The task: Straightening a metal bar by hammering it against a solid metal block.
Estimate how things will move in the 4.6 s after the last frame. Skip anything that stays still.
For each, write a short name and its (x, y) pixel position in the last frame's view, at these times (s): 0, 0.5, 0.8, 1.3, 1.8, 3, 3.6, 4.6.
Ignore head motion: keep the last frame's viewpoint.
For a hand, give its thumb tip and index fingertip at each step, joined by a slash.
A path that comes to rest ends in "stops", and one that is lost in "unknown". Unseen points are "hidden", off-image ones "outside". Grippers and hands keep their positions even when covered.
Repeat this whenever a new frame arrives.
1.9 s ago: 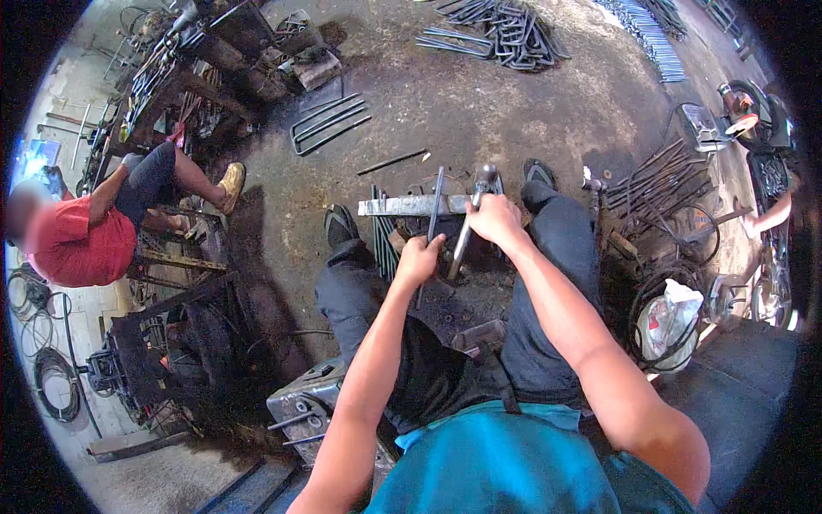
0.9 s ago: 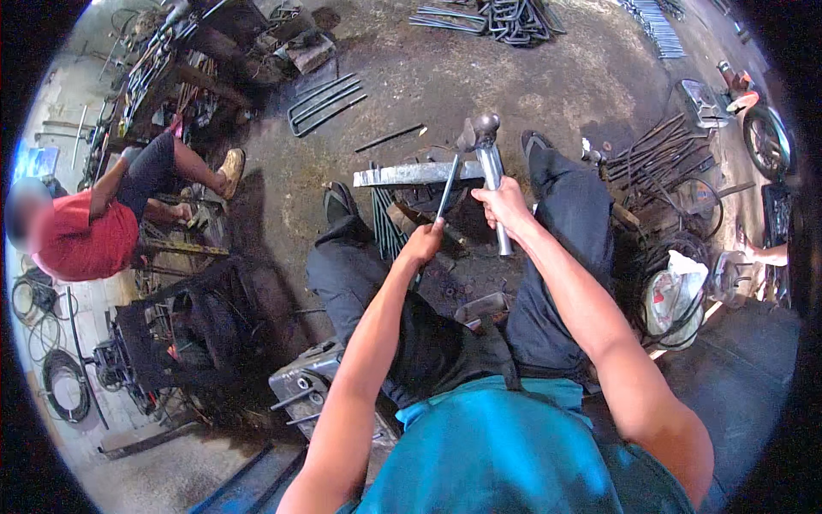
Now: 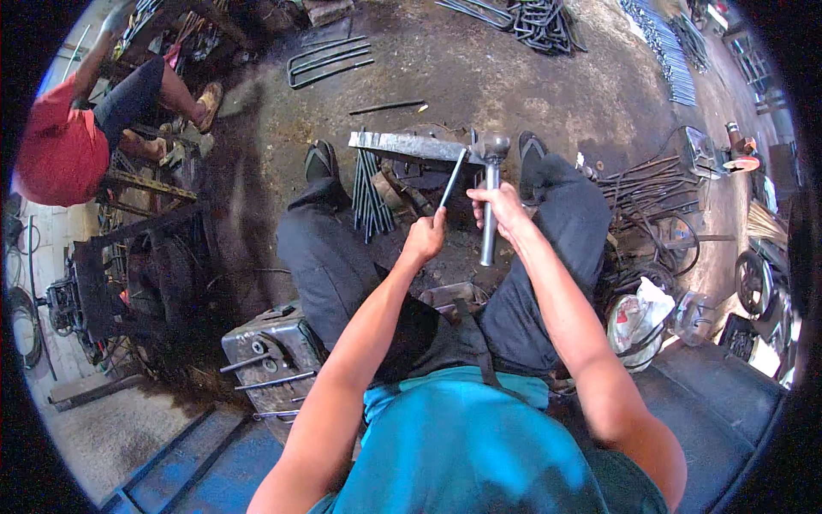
ball-peen hammer with steel handle: (492, 180) (496, 153) (495, 166) (499, 171) (500, 178) (481, 155) (476, 161) (472, 160)
straight steel rod: (448, 190) (444, 190) (448, 190) (451, 195) (453, 192) (426, 181) (429, 191) (433, 182)
left hand: (442, 207)/(438, 232) (441, 208)/(432, 228) (442, 209)/(432, 228) (445, 212)/(435, 231) (447, 208)/(438, 225) (423, 205)/(414, 218) (426, 213)/(414, 224) (425, 202)/(422, 220)
right hand: (470, 192)/(480, 199) (471, 164)/(481, 176) (478, 182)/(491, 189) (481, 190)/(492, 189) (487, 197)/(497, 200) (469, 179)/(481, 178) (467, 185)/(476, 181) (463, 186)/(469, 182)

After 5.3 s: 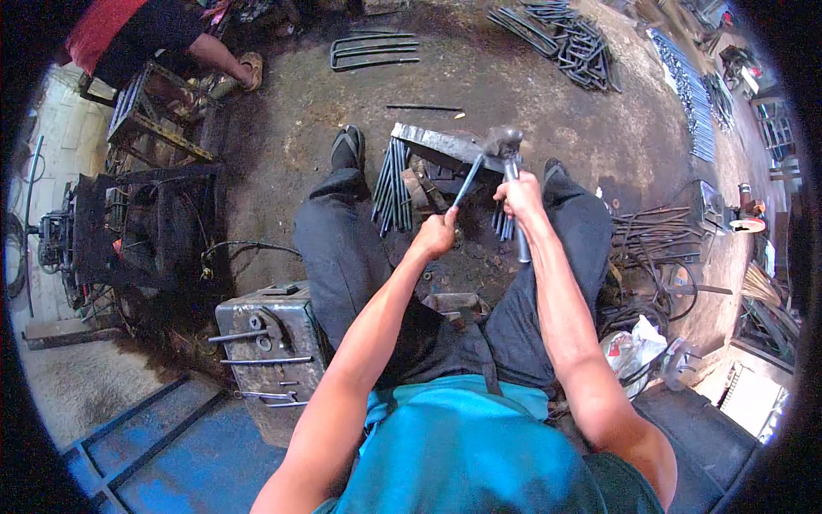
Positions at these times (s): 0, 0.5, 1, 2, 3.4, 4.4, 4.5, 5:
ball-peen hammer with steel handle: (511, 168) (515, 177) (520, 155) (541, 137) (517, 173) (537, 142) (512, 152) (522, 148)
right hand: (500, 191)/(508, 189) (497, 195)/(502, 192) (495, 176)/(506, 170) (514, 161)/(525, 156) (510, 190)/(512, 189) (508, 166)/(517, 161) (500, 176)/(506, 175) (500, 169)/(507, 169)

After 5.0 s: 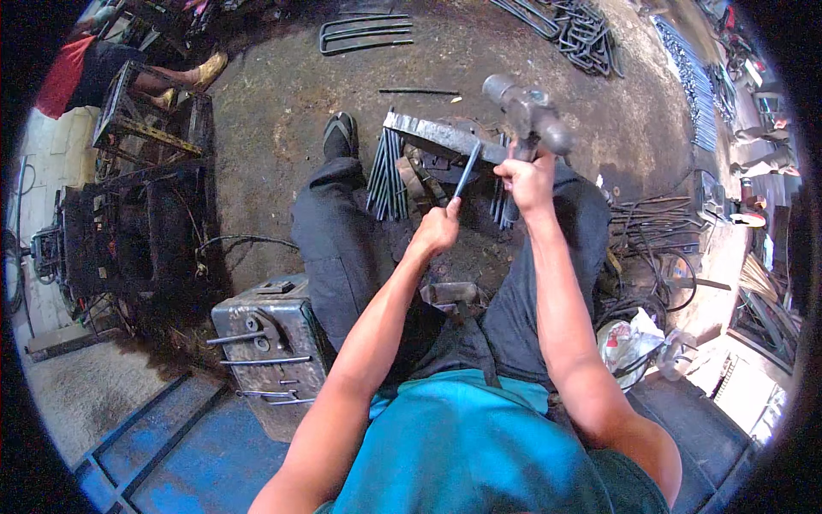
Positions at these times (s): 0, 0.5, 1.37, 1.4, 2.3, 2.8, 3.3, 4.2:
ball-peen hammer with steel handle: (524, 144) (512, 151) (513, 167) (515, 162) (536, 153) (533, 155) (500, 175) (506, 172)
straight steel rod: (462, 181) (466, 184) (457, 181) (456, 180) (462, 178) (460, 176) (456, 176) (440, 159)
left hand: (456, 198)/(447, 222) (458, 199)/(446, 223) (449, 196)/(442, 213) (449, 195)/(442, 212) (448, 193)/(439, 214) (450, 193)/(439, 216) (444, 193)/(434, 216) (436, 178)/(421, 190)
right hand: (500, 166)/(508, 166) (492, 176)/(499, 170) (504, 189)/(511, 186) (506, 186)/(511, 182) (507, 168)/(515, 164) (506, 177)/(513, 169) (498, 189)/(494, 187) (501, 151)/(500, 177)

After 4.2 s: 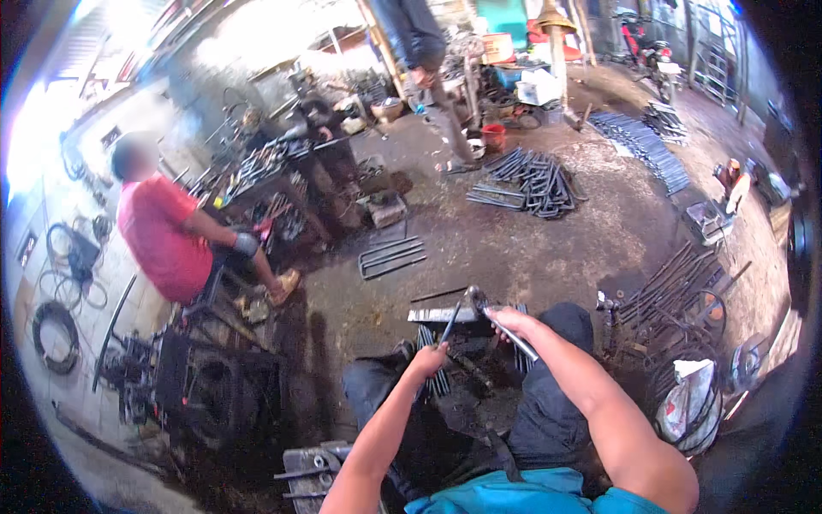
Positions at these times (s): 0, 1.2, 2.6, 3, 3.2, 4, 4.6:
ball-peen hammer with steel handle: (496, 321) (483, 300) (490, 304) stops
right hand: (486, 308)/(494, 327) (484, 290)/(489, 313) (485, 302)/(493, 325) (493, 303)/(502, 330) (497, 299)/(502, 325) (488, 304)/(493, 325) (489, 305)/(493, 323)

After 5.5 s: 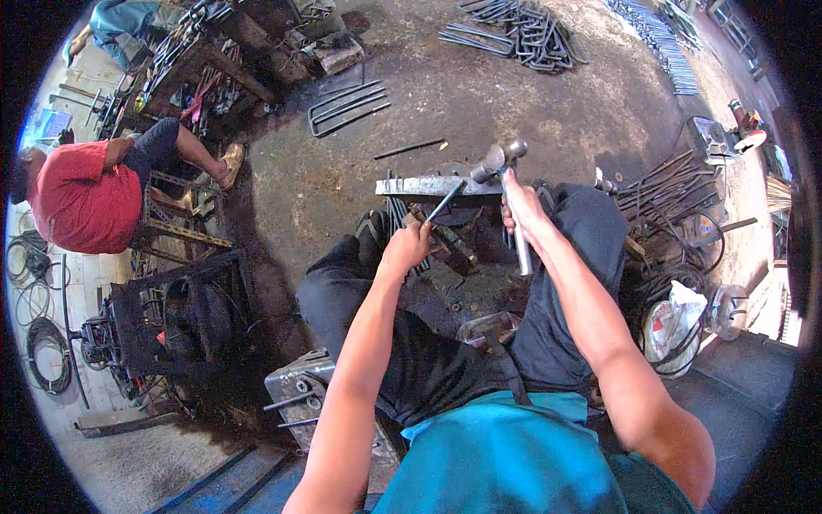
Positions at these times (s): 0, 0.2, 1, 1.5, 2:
ball-peen hammer with steel handle: (507, 186) (497, 168) (495, 175) (500, 184) (489, 189)
right hand: (507, 170)/(507, 202) (497, 167)/(500, 187) (484, 180)/(496, 190) (483, 184)/(495, 189) (482, 189)/(496, 198)

